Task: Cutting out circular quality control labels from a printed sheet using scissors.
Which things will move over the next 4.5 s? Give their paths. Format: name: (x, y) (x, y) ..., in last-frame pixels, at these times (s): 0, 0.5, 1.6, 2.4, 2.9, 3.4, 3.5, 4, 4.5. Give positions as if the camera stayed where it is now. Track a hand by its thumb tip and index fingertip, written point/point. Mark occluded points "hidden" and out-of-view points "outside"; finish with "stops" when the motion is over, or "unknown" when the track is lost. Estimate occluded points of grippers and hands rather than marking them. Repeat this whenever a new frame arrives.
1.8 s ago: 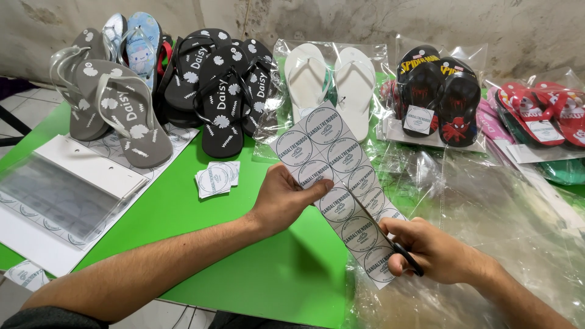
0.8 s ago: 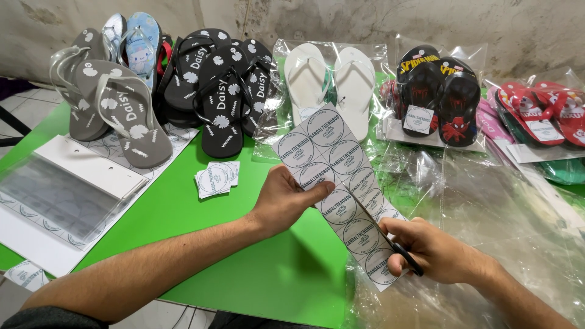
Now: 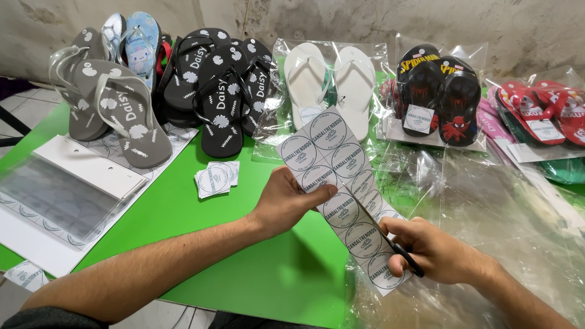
left hand: (336, 190)/(315, 202) (333, 185)/(305, 200) (332, 182)/(327, 187) (333, 184)/(313, 196) (333, 184)/(310, 200) (334, 186)/(290, 201) (334, 186)/(294, 202) (336, 189)/(309, 203) (336, 189)/(301, 206)

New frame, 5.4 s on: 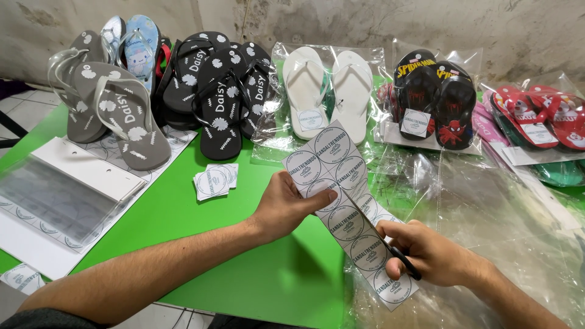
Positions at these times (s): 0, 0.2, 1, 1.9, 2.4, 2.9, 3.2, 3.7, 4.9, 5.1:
left hand: (336, 194)/(338, 190) (336, 194)/(337, 188) (329, 185)/(312, 189) (331, 186)/(322, 188) (333, 186)/(331, 179) (333, 187)/(319, 193) (333, 189)/(332, 179) (334, 191)/(334, 179) (335, 194)/(331, 171) (335, 195)/(331, 172)

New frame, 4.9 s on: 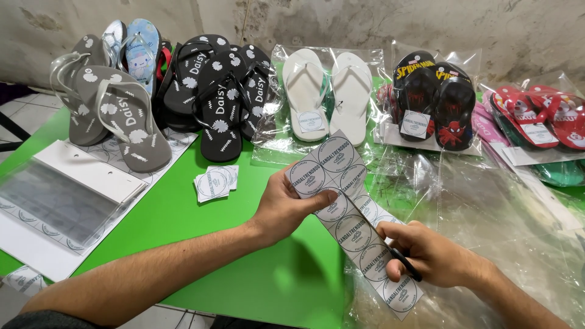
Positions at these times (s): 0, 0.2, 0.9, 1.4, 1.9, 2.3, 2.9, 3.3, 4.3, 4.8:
left hand: (334, 195)/(331, 172) (335, 195)/(331, 173) (331, 191)/(326, 171) (328, 186)/(318, 175) (330, 189)/(318, 178) (330, 189)/(319, 177) (333, 192)/(321, 181) (333, 192)/(322, 181) stops

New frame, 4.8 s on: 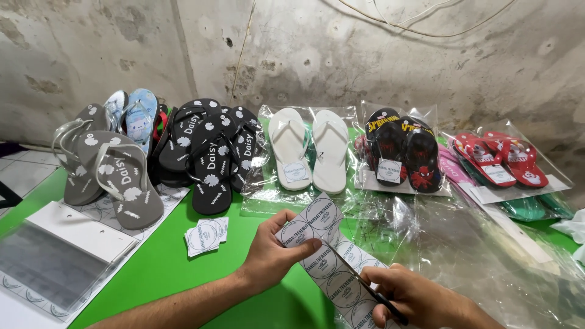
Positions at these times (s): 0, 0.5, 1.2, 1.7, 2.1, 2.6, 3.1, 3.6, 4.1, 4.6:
printed sheet of circular labels: (338, 262) (339, 262) (340, 264) (340, 267) (342, 266) (342, 269) (344, 272) (346, 279) stops
left hand: (320, 241)/(308, 231) (321, 243)/(309, 235) (321, 243)/(312, 233) (323, 247)/(312, 237) (323, 248)/(312, 239) (323, 249)/(313, 238) (315, 242)/(319, 234) (315, 241)/(315, 242) stops
right hand: (370, 307)/(375, 303) (361, 315)/(378, 300) (365, 312)/(374, 303) (361, 321)/(378, 300) (361, 321)/(377, 300) (360, 317)/(378, 303) (365, 309)/(380, 301) stops

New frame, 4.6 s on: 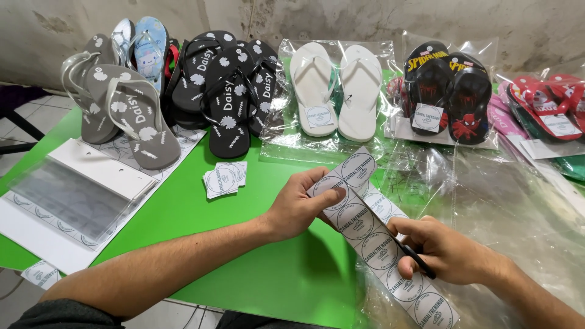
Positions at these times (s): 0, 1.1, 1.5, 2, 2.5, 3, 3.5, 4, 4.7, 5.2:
printed sheet of circular labels: (374, 230) (372, 233) (372, 234) (374, 235) (375, 235) (376, 237) (376, 238) (377, 240) (378, 242) (380, 245)
left hand: (342, 191)/(343, 192) (338, 187)/(338, 195) (337, 187)/(332, 198) (340, 189)/(339, 198) (339, 189)/(338, 197) (341, 191)/(338, 201) (342, 192)/(337, 201) (343, 194)/(341, 202) (343, 194)/(340, 204) (346, 200)/(342, 208)
right hand: (392, 258)/(404, 256) (392, 263)/(407, 257) (390, 261)/(404, 255) (392, 256)/(404, 257) (387, 256)/(403, 257) (388, 262)/(400, 257) (387, 260)/(399, 258) (388, 264)/(402, 259) (387, 265)/(400, 259) (384, 272)/(402, 258)

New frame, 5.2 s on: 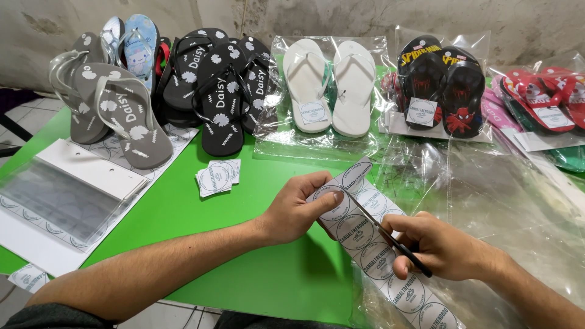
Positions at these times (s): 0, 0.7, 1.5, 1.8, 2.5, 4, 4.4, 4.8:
left hand: (340, 196)/(336, 204) (341, 195)/(336, 205) (336, 190)/(328, 210) (337, 190)/(335, 210) (340, 193)/(338, 213) (342, 196)/(342, 216) stops

